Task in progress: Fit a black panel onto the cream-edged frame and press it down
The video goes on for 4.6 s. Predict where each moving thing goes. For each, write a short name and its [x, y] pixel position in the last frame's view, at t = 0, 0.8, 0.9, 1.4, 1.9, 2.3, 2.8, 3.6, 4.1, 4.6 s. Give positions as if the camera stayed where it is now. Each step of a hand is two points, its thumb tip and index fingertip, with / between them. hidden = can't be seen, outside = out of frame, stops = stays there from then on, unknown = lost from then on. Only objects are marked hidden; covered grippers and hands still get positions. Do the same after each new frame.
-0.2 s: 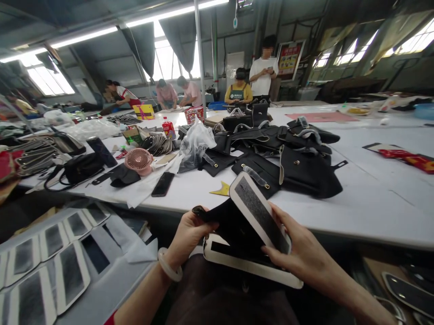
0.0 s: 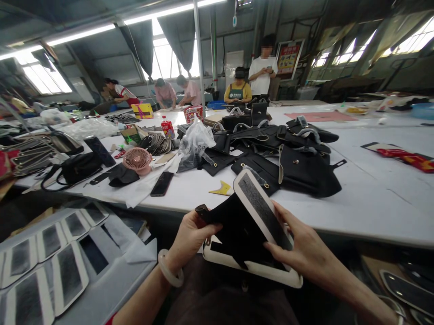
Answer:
black bag body with cream-edged frame: [251, 266] [251, 266] [251, 266] [237, 263] [238, 268] [242, 268] [242, 267] [242, 264] [232, 260] [230, 256]
black panel with cream border: [262, 209] [262, 221] [261, 228] [242, 243] [240, 251] [243, 254] [242, 250] [246, 253] [239, 248] [237, 247]
left hand: [222, 226]/[216, 218] [220, 227]/[215, 222] [217, 229]/[214, 226] [209, 233]/[211, 227] [203, 238]/[216, 247] [206, 239]/[215, 251] unknown
right hand: [268, 238]/[269, 203] [276, 242]/[278, 207] [278, 245]/[275, 211] [270, 256]/[249, 223] [270, 265]/[242, 240] [261, 270]/[242, 241] [265, 279]/[245, 238] [257, 263]/[239, 245] [239, 266]/[227, 233] [242, 254]/[228, 234]

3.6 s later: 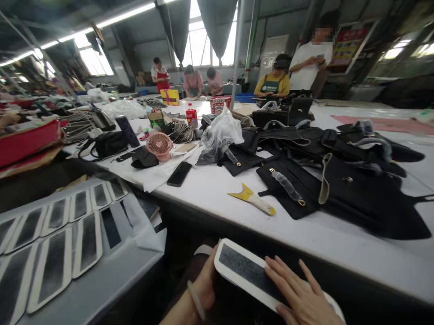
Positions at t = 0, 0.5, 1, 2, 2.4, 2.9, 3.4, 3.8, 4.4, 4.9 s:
black bag body with cream-edged frame: [261, 296] [250, 287] [247, 281] [257, 281] [261, 285] [267, 287] [270, 290] [272, 291] [273, 287] [273, 285]
black panel with cream border: [268, 283] [260, 275] [256, 272] [259, 276] [264, 281] [269, 285] [273, 289] [274, 291] [275, 287] [274, 286]
left hand: [220, 244]/[230, 263] [218, 238]/[238, 258] [218, 239]/[237, 260] [219, 239]/[234, 258] [216, 244]/[230, 256] [217, 244]/[229, 252] [216, 246]/[226, 251] [219, 245]/[228, 246] [220, 245]/[229, 247] [223, 246]/[231, 245]
right hand: [283, 302]/[261, 271] [258, 297]/[247, 251] [262, 283]/[248, 251] [252, 279]/[238, 253] [251, 282]/[237, 255] [244, 270]/[233, 256] [231, 267]/[225, 255] [232, 268]/[224, 250] stops

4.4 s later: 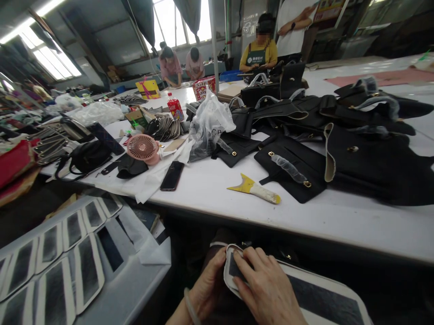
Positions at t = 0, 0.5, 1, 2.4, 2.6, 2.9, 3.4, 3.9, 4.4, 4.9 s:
black bag body with cream-edged frame: [290, 291] [290, 290] [292, 296] [289, 287] [287, 284] [285, 285] [285, 285] [280, 281] stops
left hand: [226, 252]/[236, 250] [229, 253]/[238, 248] [229, 253]/[232, 241] outside/[363, 321] outside/[361, 322] outside/[371, 324] outside outside outside outside

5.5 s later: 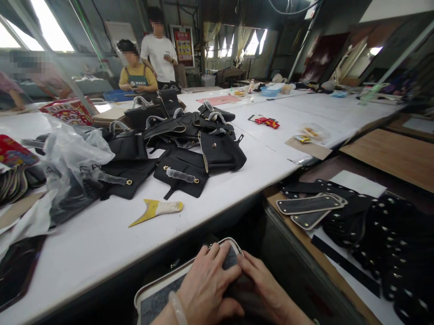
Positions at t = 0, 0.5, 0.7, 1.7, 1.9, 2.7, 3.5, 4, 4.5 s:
black bag body with cream-edged frame: [190, 286] [191, 286] [192, 286] [191, 280] [191, 280] [191, 281] [193, 286] [198, 278] [196, 282]
black panel with cream border: [190, 286] [191, 286] [192, 286] [191, 280] [191, 280] [191, 282] [191, 284] [198, 276] [197, 280]
left hand: [247, 321]/[244, 266] [250, 317]/[244, 265] [252, 317]/[244, 266] [246, 314]/[245, 260] [248, 318]/[246, 260] [247, 317]/[245, 262] [220, 252]/[227, 244] [226, 239]/[235, 243] [225, 240]/[236, 245]
right hand: [240, 254]/[230, 252] [242, 259]/[250, 278] [243, 258]/[251, 277] [239, 241]/[219, 251] [242, 243]/[221, 252] [239, 246]/[224, 249] [233, 245]/[225, 259] [233, 242]/[227, 261] [231, 245]/[223, 254]

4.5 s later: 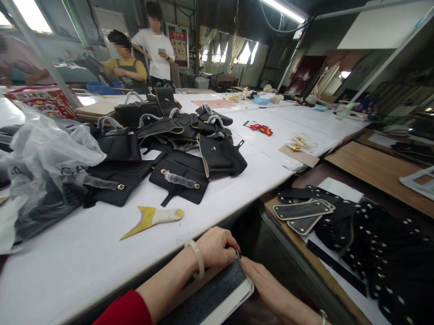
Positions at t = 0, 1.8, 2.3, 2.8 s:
black bag body with cream-edged frame: [203, 302] [202, 301] [203, 291] [200, 308]
black panel with cream border: [203, 300] [202, 300] [203, 291] [202, 310]
left hand: [232, 251]/[242, 255] [217, 267]/[222, 254] [221, 261]/[228, 262] [226, 276]/[228, 271]

